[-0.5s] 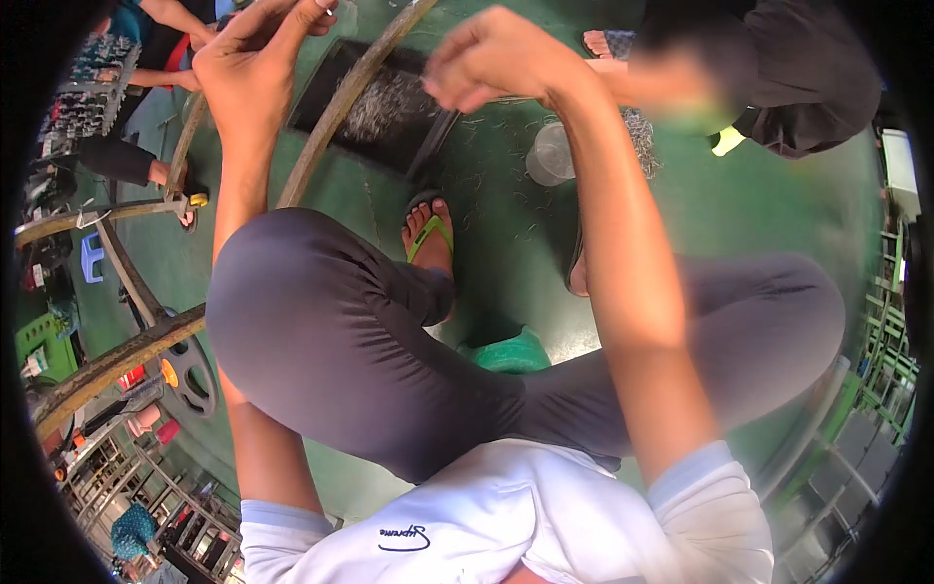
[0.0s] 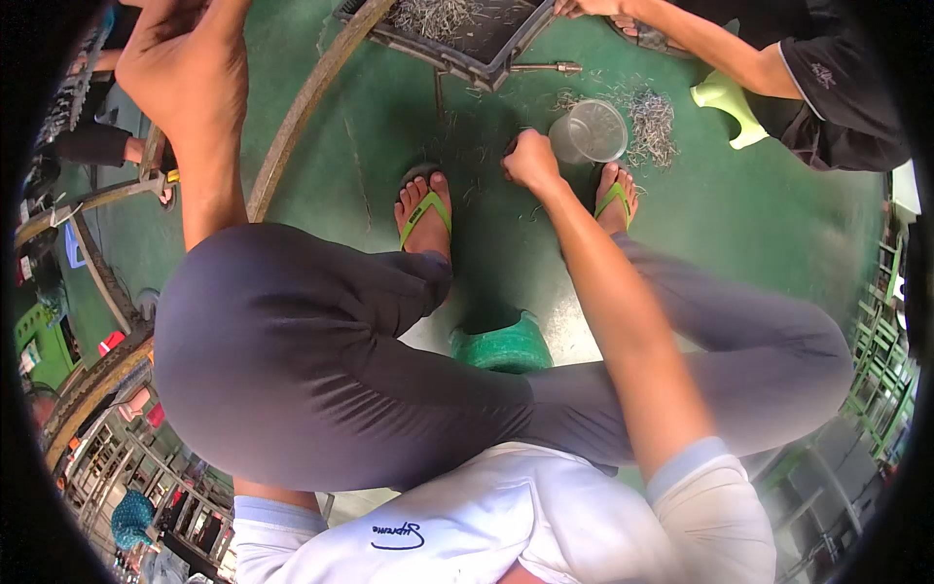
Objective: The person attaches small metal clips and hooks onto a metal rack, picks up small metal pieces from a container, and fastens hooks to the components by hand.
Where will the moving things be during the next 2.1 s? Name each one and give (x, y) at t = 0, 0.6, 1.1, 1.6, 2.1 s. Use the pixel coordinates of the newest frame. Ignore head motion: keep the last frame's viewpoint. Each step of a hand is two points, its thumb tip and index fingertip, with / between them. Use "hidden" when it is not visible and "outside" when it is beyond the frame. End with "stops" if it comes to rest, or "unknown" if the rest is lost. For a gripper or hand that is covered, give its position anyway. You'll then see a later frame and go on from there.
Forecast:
thin metal wire hook: hidden hidden (533, 197) (431, 75) outside
left hand: outside outside (201, 0)/outside outside outside
right hand: (511, 160)/(515, 159) (549, 190)/(552, 193) (544, 208)/(543, 204) (447, 97)/(456, 87) outside

